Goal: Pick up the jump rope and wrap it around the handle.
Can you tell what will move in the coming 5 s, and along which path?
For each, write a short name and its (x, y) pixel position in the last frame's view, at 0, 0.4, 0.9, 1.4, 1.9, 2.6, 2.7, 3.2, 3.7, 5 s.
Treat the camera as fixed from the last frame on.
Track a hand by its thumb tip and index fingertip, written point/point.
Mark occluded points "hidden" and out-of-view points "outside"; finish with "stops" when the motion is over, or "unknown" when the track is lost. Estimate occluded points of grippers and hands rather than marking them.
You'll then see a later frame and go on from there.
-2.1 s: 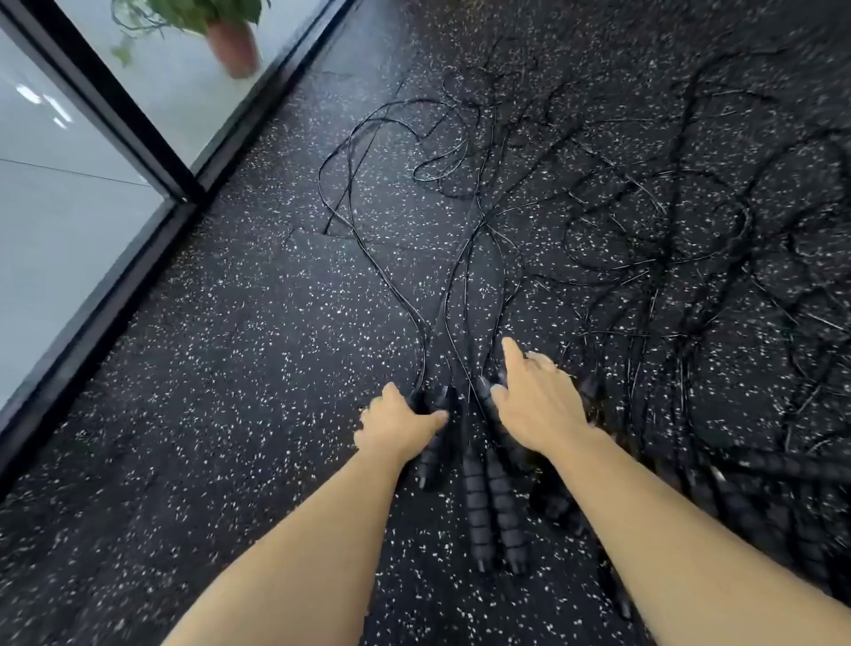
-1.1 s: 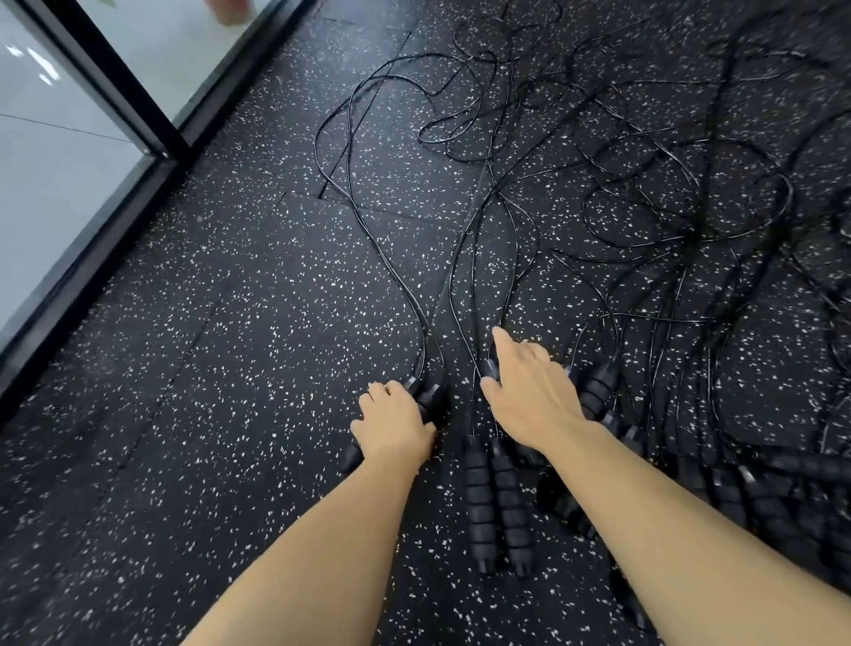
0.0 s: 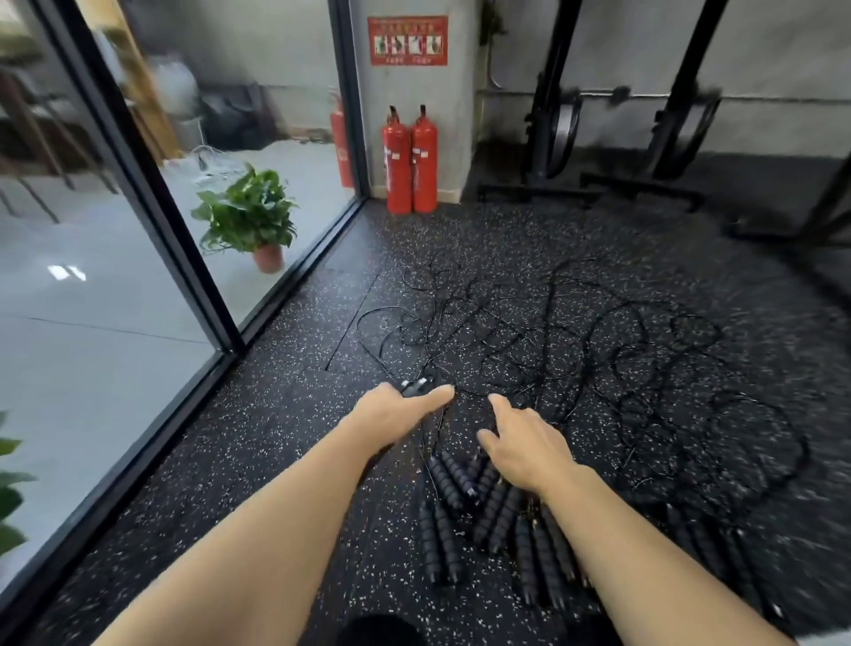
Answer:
black jump rope with foam handles: (396, 406) (395, 369) (406, 298) (434, 371) (400, 344) (447, 335) (452, 338) (477, 313) (530, 348) (606, 344)
left hand: (453, 388)/(398, 398) (444, 402)/(420, 355) (467, 220)/(447, 251) (520, 313)/(491, 338) (474, 296)/(441, 313) (513, 284)/(485, 300) (527, 290)/(493, 307) (518, 335)/(485, 316) (561, 381)/(531, 347) (682, 373)/(647, 346)
right hand: (481, 419)/(492, 396) (474, 396)/(491, 334) (502, 385)/(487, 390) (481, 339)/(469, 350) (549, 276)/(543, 284) (610, 170)/(593, 154) (621, 187)/(602, 178) (648, 317)/(635, 306) (565, 303)/(563, 349) (659, 299)/(661, 355)

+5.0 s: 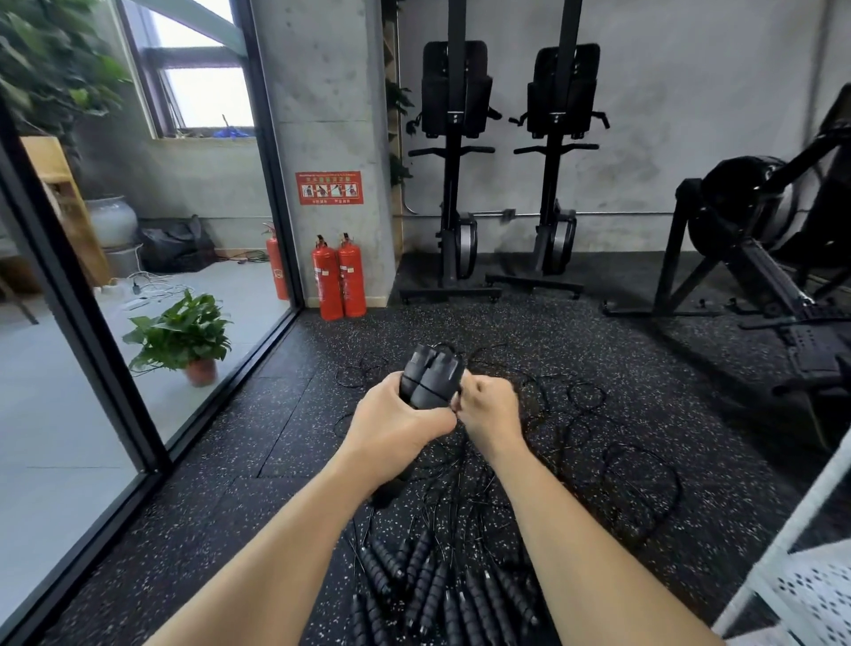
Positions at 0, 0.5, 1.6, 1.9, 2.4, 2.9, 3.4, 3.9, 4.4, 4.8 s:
black jump rope with foam handles: (419, 406) (399, 406) (368, 408) (376, 393) (372, 401) (394, 433) (352, 435) (399, 476) (426, 485) (400, 430)
left hand: (449, 416)/(431, 403) (435, 417)/(418, 407) (382, 408)/(372, 386) (387, 410)/(372, 383) (390, 420)/(367, 408) (418, 444)/(407, 435) (378, 434)/(355, 433) (396, 492)/(392, 468) (427, 510)/(420, 482) (420, 447)/(409, 434)
right hand: (459, 375)/(458, 410) (421, 420)/(413, 438) (361, 324)/(415, 343) (380, 364)/(376, 378) (383, 404)/(381, 425) (411, 411)/(408, 432) (416, 419)/(438, 448) (405, 421)/(441, 433) (404, 426)/(443, 456) (425, 424)/(427, 442)

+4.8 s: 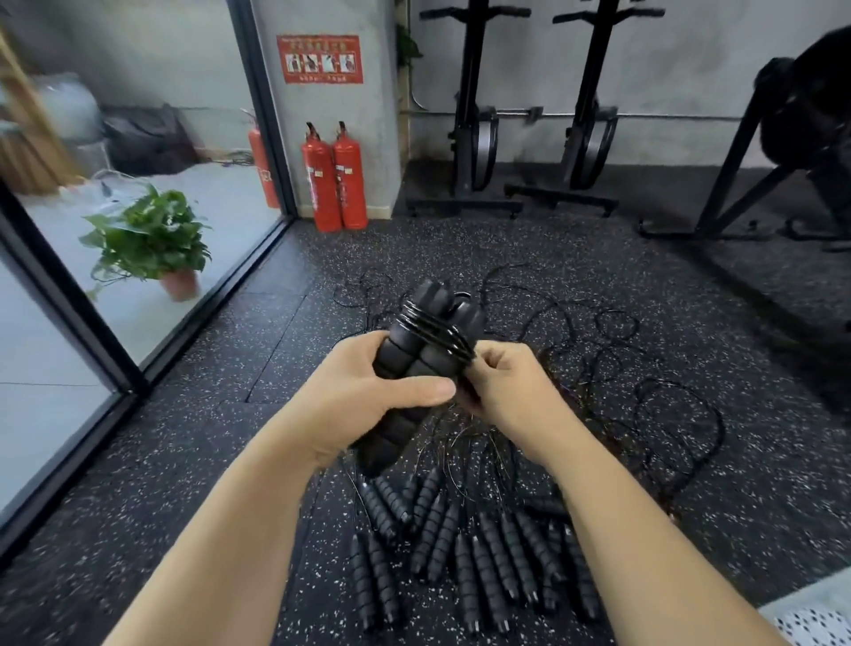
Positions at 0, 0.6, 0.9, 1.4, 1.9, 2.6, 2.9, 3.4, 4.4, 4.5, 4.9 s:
black jump rope with foam handles: (419, 366) (411, 354) (373, 338) (342, 346) (427, 436) (438, 365) (419, 365) (396, 353) (426, 355) (431, 356) (461, 362)
left hand: (453, 396)/(434, 375) (465, 394)/(415, 353) (407, 373)/(378, 352) (362, 366)/(330, 355) (415, 433)/(416, 405) (435, 426)/(434, 372) (425, 420)/(422, 373) (419, 413)/(408, 371) (438, 418)/(430, 371) (442, 420)/(435, 375) (472, 426)/(463, 387)
right hand: (456, 358)/(460, 386) (446, 324)/(478, 386) (448, 345)/(468, 395) (423, 347)/(473, 392) (431, 352)/(483, 387) (441, 396)/(445, 408) (433, 387)/(438, 411) (499, 400)/(511, 415) (537, 357)/(541, 384) (536, 395)/(548, 420) (584, 426)/(591, 450)

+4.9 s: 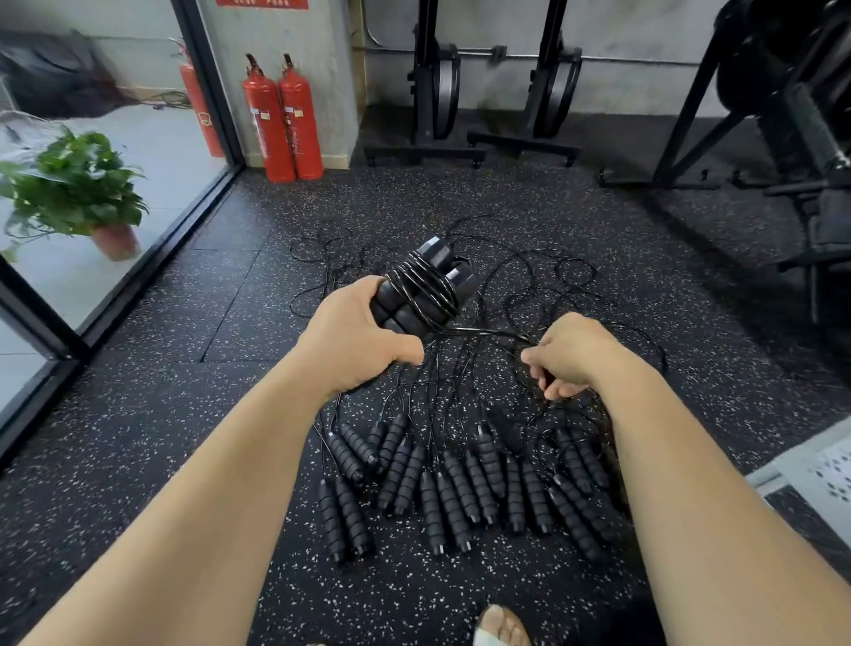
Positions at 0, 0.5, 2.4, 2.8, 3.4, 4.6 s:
black jump rope with foam handles: (414, 297) (417, 290) hidden hidden (453, 192) (342, 196)
black jump rope with foam handles: (505, 429) (505, 429) hidden hidden (425, 442) (525, 428)
right hand: (535, 356)/(541, 378) (535, 407)/(518, 403) unknown

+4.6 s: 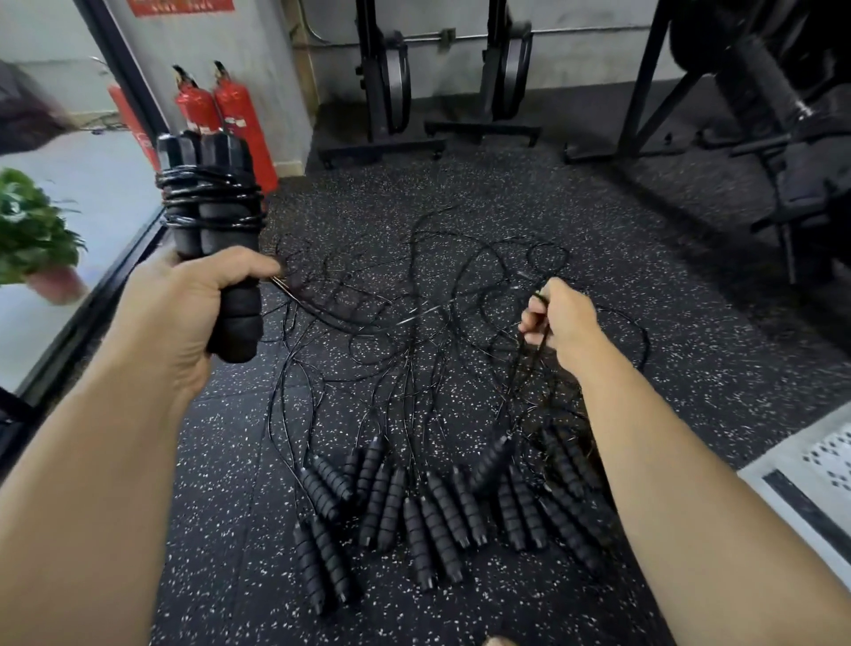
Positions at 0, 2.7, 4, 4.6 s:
black jump rope with foam handles: (215, 233) (438, 413) (426, 404) (438, 395)
black jump rope with foam handles: (492, 464) (432, 549) (489, 452) (497, 444)
left hand: (273, 260)/(220, 270) (455, 436)/(451, 439) (441, 433)/(431, 413) (435, 432)/(435, 411)
right hand: (537, 298)/(533, 310) (416, 475)/(414, 466) (487, 422)/(478, 435) (473, 417)/(475, 443)

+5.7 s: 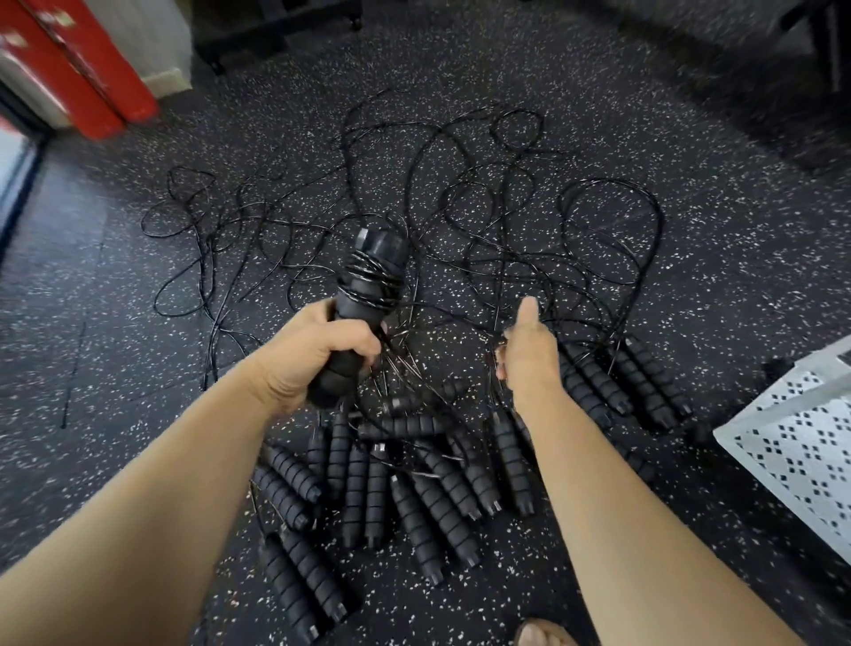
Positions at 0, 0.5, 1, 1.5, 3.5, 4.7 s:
black jump rope with foam handles: (362, 306) (258, 325) hidden hidden hidden hidden
left hand: (379, 358)/(385, 333) (245, 429)/(240, 359) unknown
right hand: (529, 296)/(497, 336) (452, 271)/(453, 296) (315, 436)/(225, 596) unknown

